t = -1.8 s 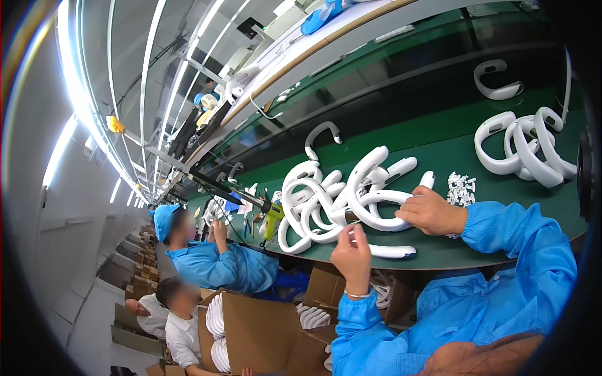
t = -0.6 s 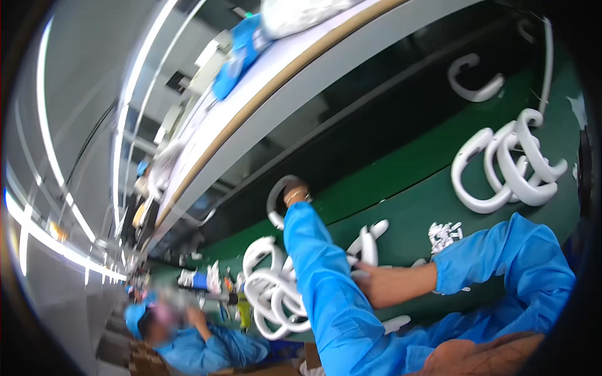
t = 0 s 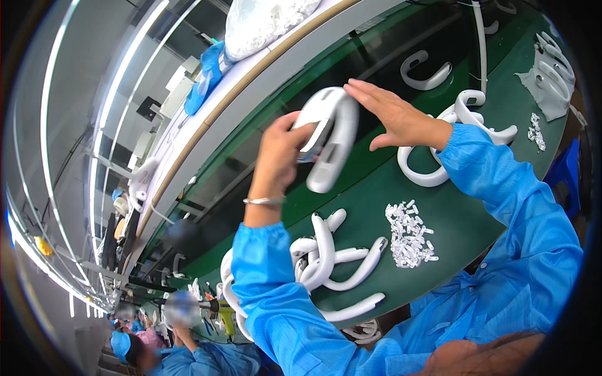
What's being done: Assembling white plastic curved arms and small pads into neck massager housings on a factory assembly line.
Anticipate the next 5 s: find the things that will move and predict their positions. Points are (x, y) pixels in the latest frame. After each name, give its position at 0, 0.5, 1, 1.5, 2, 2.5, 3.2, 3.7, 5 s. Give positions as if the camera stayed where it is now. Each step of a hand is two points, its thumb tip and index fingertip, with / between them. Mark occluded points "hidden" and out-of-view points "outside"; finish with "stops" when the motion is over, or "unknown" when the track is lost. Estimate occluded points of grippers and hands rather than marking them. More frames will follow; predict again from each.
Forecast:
white U-shaped neck massager: (331, 132) (409, 229) (356, 245) (378, 254) (425, 250) (452, 239) (495, 229) (503, 226) (496, 192)
small white plastic pad: hidden hidden hidden (407, 209) (425, 239) hidden hidden hidden hidden
left hand: (310, 130)/(311, 122) (415, 225)/(415, 217) (376, 246)/(385, 236) (398, 260)/(394, 252) (428, 246)/(421, 236) (442, 247)/(430, 235) (466, 241)/(454, 227) (479, 222)/(472, 209) (505, 204)/(501, 193)
right hand: (377, 145)/(350, 95) (407, 192)/(402, 173) (416, 227)/(414, 226) (418, 218)/(413, 214) (434, 236)/(429, 231) (445, 245)/(436, 228) (473, 238)/(465, 220) (486, 221)/(481, 212) (518, 179)/(516, 175)

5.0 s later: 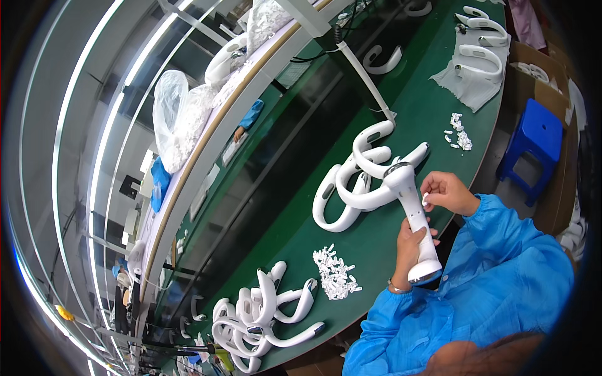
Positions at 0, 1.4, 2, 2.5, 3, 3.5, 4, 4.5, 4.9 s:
white U-shaped neck massager: (412, 218) (429, 250) (439, 251) (301, 208) (286, 178) (304, 171) stops
white U-shaped neck massager: (329, 199) (329, 199) (329, 199) (329, 199) (329, 199) (291, 203) (332, 215) (311, 213) (375, 237)
small white plastic pad: hidden hidden hidden hidden hidden hidden (398, 174) (380, 205) (382, 228)
left hand: (425, 227)/(422, 215) (410, 230)/(420, 220) (424, 234)/(426, 225) (294, 220)/(306, 222) (285, 197)/(287, 201) (284, 216)/(274, 216) (312, 233)/(298, 229) (275, 230)/(264, 227) (390, 233)/(384, 222)
right hand: (428, 202)/(424, 200) (418, 230)/(417, 208) (427, 227)/(421, 225) (461, 154)/(460, 144) (454, 135)/(452, 134) (444, 132)/(444, 132) (403, 175)/(398, 172) (387, 203)/(382, 202) (391, 232)/(384, 228)

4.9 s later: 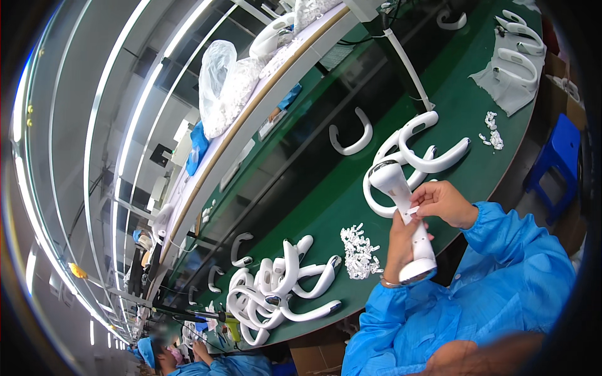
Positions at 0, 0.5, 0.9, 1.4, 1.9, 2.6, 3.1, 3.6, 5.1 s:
white U-shaped neck massager: (404, 218) (421, 231) (414, 234) (422, 249) (430, 265) (361, 288) (365, 255) (396, 263) (336, 127)
white U-shaped neck massager: (240, 250) (240, 250) (240, 250) (240, 250) (240, 250) (240, 250) (240, 250) (240, 250) (277, 213)
small white plastic pad: (413, 210) (417, 219) (421, 224) hidden hidden hidden hidden hidden hidden
small white plastic pad: hidden hidden hidden hidden hidden (375, 248) (382, 262) hidden hidden
left hand: (419, 217)/(415, 207) (421, 224)/(415, 215) (417, 226)/(412, 218) (417, 236)/(404, 223) (422, 246)/(414, 232) (377, 280)/(379, 273) (381, 270)/(371, 257) (402, 263)/(392, 250) (290, 191)/(283, 192)
right hand: (421, 214)/(415, 210) (427, 220)/(422, 217) (426, 231)/(417, 226) (413, 234)/(409, 224) (416, 239)/(411, 222) (381, 252)/(376, 247) (389, 260)/(386, 262) (393, 259)/(386, 240) (489, 148)/(489, 141)

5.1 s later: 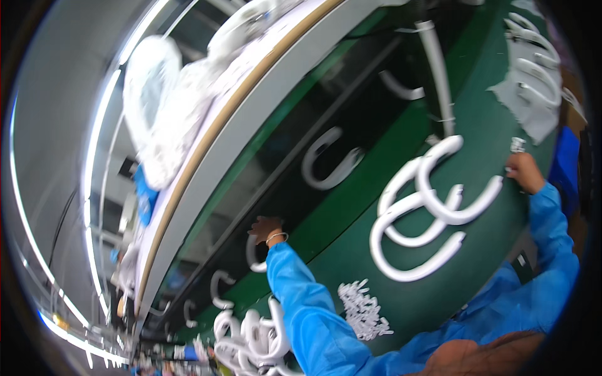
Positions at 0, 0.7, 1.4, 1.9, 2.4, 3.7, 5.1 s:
white U-shaped neck massager: (258, 249) (262, 217) outside hidden outside outside outside
left hand: (271, 221)/(263, 221) (266, 236)/(267, 232) (412, 307)/(388, 283) (430, 308)/(430, 289) (428, 305)/(424, 286) (426, 311)/(428, 296) (370, 343)/(371, 333)
right hand: (511, 178)/(512, 171) (496, 170)/(493, 165) (408, 293)/(400, 279) (441, 314)/(436, 297) (441, 319)/(436, 295) (431, 315)/(430, 309) (389, 319)/(384, 316)

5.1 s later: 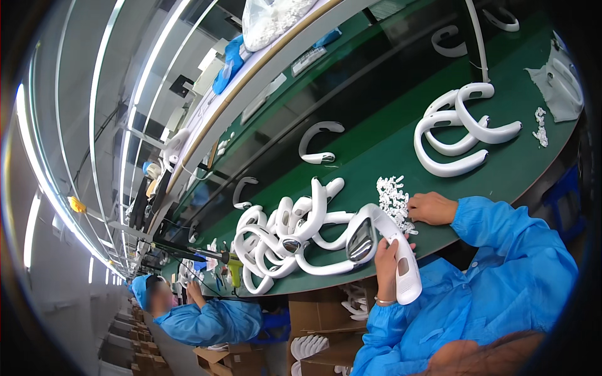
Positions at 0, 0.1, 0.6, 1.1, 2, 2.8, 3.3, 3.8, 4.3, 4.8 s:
white U-shaped neck massager: (384, 243) (391, 239) (454, 212) (472, 221) (388, 82) (445, 49) stops
white U-shaped neck massager: (317, 143) (317, 143) (317, 143) (317, 143) (317, 143) (370, 93) (449, 52) (539, 173) (523, 212) (505, 222)
small white plastic pad: hidden hidden hidden hidden hidden hidden (480, 116) (456, 162) hidden hidden
left hand: (396, 244)/(399, 236) (404, 236)/(406, 228) (434, 220)/(428, 206) (438, 220)/(431, 205) (374, 118)/(372, 117) (345, 128)/(338, 128) (396, 129)/(393, 126) (454, 173)/(455, 164) (457, 185)/(459, 178) (461, 199)/(456, 186)
right hand: (417, 226)/(413, 221) (418, 218)/(416, 216) (435, 218)/(431, 207) (444, 217)/(440, 201) (506, 172)/(505, 169) (540, 126)/(540, 123) (483, 117)/(478, 114) (464, 169)/(462, 164) (467, 185)/(468, 177) (465, 192)/(456, 175)

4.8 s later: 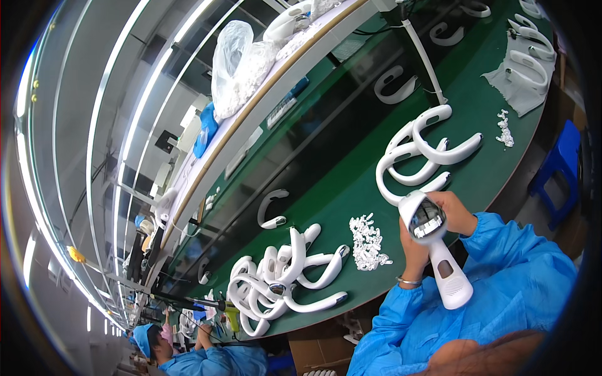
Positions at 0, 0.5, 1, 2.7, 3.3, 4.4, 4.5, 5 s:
white U-shaped neck massager: (435, 244) (381, 258) (354, 266) (408, 244) (403, 254) (352, 121) (373, 109) (373, 109)
white U-shaped neck massager: (270, 210) (270, 210) (270, 210) (270, 210) (270, 210) (270, 210) (270, 210) (326, 126)
left hand: (425, 223)/(419, 212) (402, 254)/(409, 247) (373, 264)/(372, 256) (405, 244)/(396, 233) (405, 250)/(400, 239) (341, 142)/(341, 144) (333, 142)/(329, 143) (317, 165)/(310, 165)
right hand: (424, 217)/(413, 204) (396, 226)/(386, 222) (388, 236)/(387, 232) (397, 238)/(393, 230) (401, 234)/(398, 227) (511, 123)/(509, 115) (511, 121)/(507, 115) (497, 128)/(496, 125)

